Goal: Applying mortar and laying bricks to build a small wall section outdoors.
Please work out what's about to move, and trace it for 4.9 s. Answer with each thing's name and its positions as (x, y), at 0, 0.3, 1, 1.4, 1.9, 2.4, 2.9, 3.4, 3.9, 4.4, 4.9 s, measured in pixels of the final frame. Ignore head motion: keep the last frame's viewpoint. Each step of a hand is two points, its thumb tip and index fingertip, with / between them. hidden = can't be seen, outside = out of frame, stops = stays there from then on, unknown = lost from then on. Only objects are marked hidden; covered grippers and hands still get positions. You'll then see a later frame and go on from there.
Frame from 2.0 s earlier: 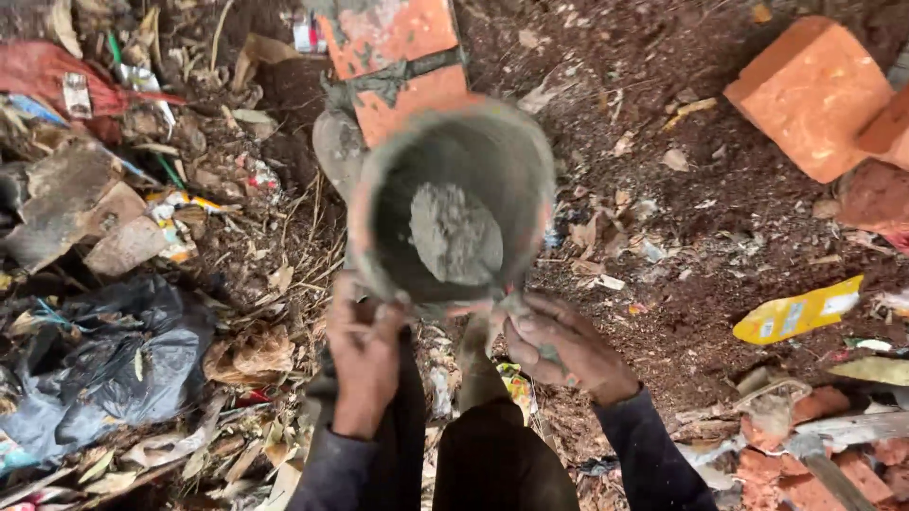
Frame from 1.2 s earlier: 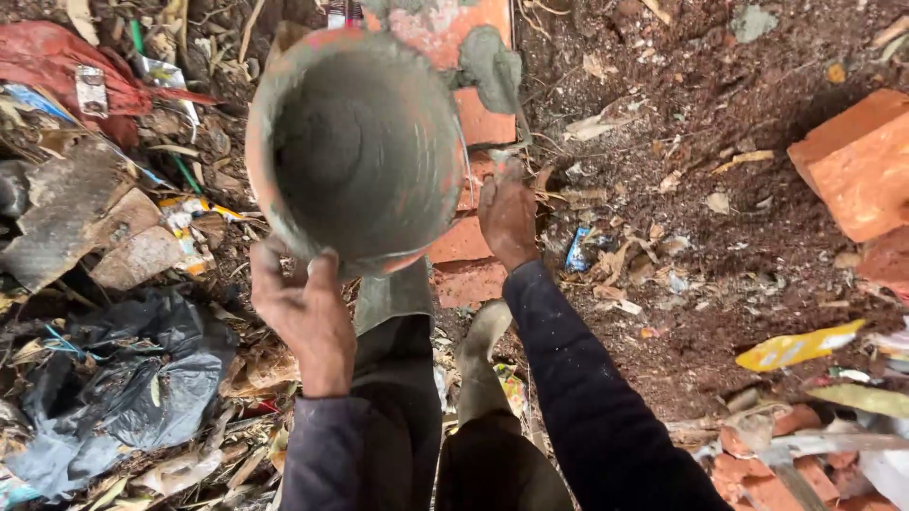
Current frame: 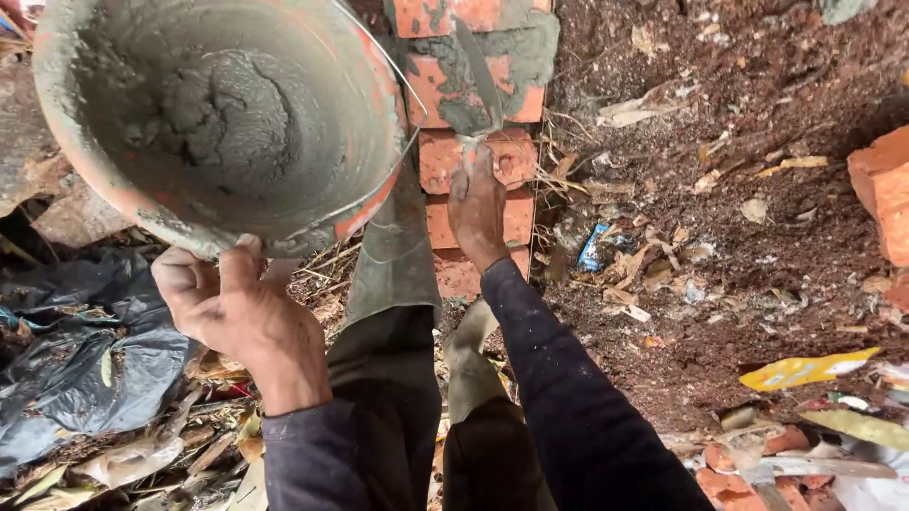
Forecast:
mortar-coated orange bucket: (223, 106) (223, 108) (217, 101) (221, 100) (234, 98) (236, 93) (222, 94) (220, 98) (245, 90) (251, 103) (288, 109)
metal masonry trowel: (480, 102) (474, 107) (585, 91) (539, 93) (511, 98) (428, 91) (511, 115) (519, 81) (512, 72) (434, 108) (510, 122)
left hand: (244, 242)/(210, 245) (240, 243)/(208, 251) (241, 239)/(204, 249) (247, 233)/(211, 246) (256, 233)/(221, 242) (255, 230)/(217, 231) (237, 234)/(205, 245) (243, 229)/(206, 232) (257, 223)/(219, 228) (257, 234)/(212, 247) (271, 235)/(235, 227)
right hand: (459, 165)/(472, 151) (469, 148)/(481, 139) (542, 139)/(548, 125) (505, 151)/(509, 146) (517, 138)/(482, 156) (436, 145)/(433, 175) (509, 178)/(510, 179) (534, 136)/(548, 140) (537, 125)/(541, 125) (433, 162)/(429, 170) (519, 178)/(530, 171)

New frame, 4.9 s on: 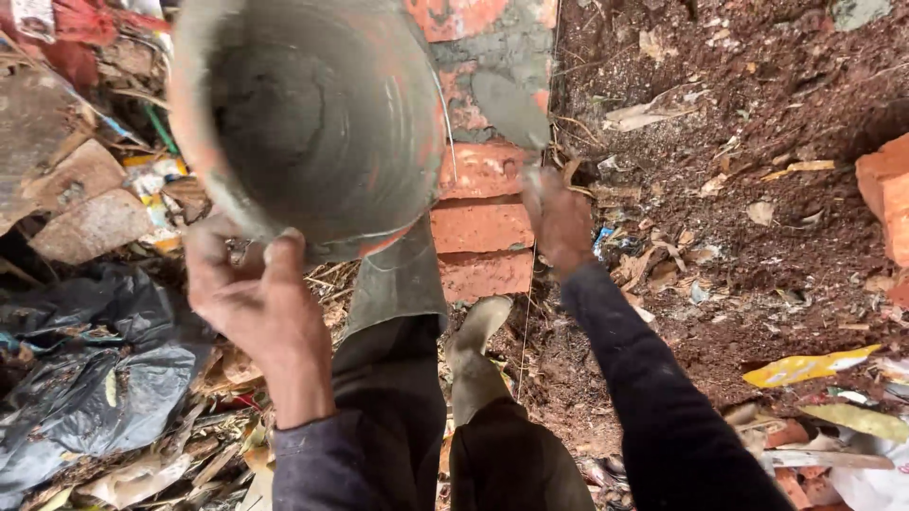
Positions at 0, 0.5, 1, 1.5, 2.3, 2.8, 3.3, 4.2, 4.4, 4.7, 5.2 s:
mortar-coated orange bucket: (308, 114) (382, 122) (439, 83) (382, 93) (292, 91) (277, 116) (357, 138) (467, 190) (400, 201) (222, 289) (325, 249)
metal masonry trowel: (518, 128) (458, 104) (479, 143) (481, 182) (550, 169) (545, 174) (501, 198) (436, 250) (431, 267) (516, 141) (498, 161)
left hand: (289, 239)/(256, 230) (320, 246)/(313, 225) (372, 234)/(370, 181) (310, 203)/(287, 187) (282, 223)/(238, 218) (271, 236)/(226, 237) (300, 237)/(282, 216) (394, 311)/(391, 287) (342, 328)/(303, 302) (259, 421)/(207, 423) (321, 374)/(275, 366)
right hand: (528, 183)/(538, 177) (467, 158)/(466, 136) (480, 195)/(474, 209) (529, 273)/(500, 261) (536, 234)/(541, 224) (502, 216)/(508, 209) (495, 261)/(501, 236) (473, 286)/(431, 279) (522, 317)/(469, 326) (556, 212)/(542, 192) (524, 209)/(521, 177)

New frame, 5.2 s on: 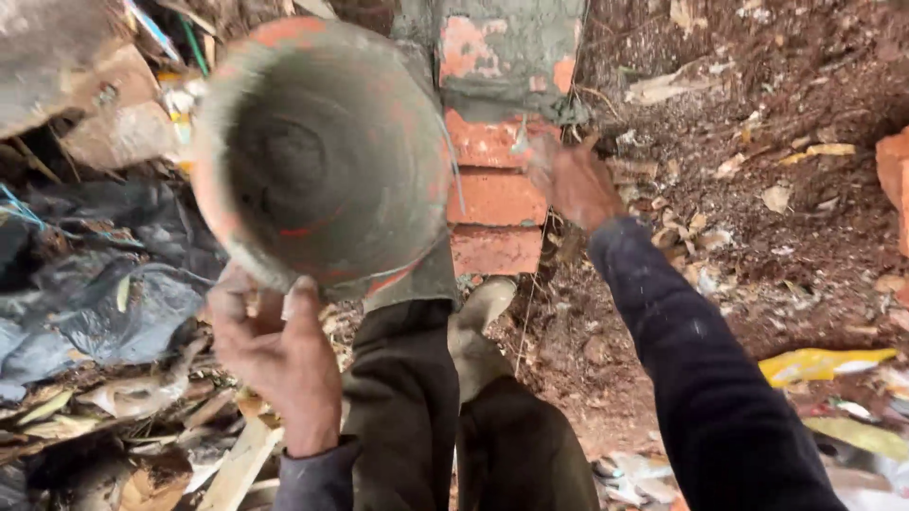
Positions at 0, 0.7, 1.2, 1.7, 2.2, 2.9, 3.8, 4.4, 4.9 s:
mortar-coated orange bucket: (324, 159) (341, 147) (335, 150) (342, 142) (348, 153) (346, 149) outside hidden hidden
metal masonry trowel: (514, 116) (518, 161) (540, 171) (505, 176) (506, 178) (500, 206) outside hidden hidden
left hand: (305, 286)/(259, 268) (321, 260)/(291, 250) (315, 263)/(281, 255) (321, 254)/(289, 252) (326, 265)/(298, 262) (323, 260)/(290, 251) outside unknown
right hand: (534, 170)/(536, 137) (553, 203)/(538, 189) (554, 205)/(547, 203) (528, 226)/(528, 224) (526, 219)/(529, 217) (524, 244)/(523, 226) outside unknown

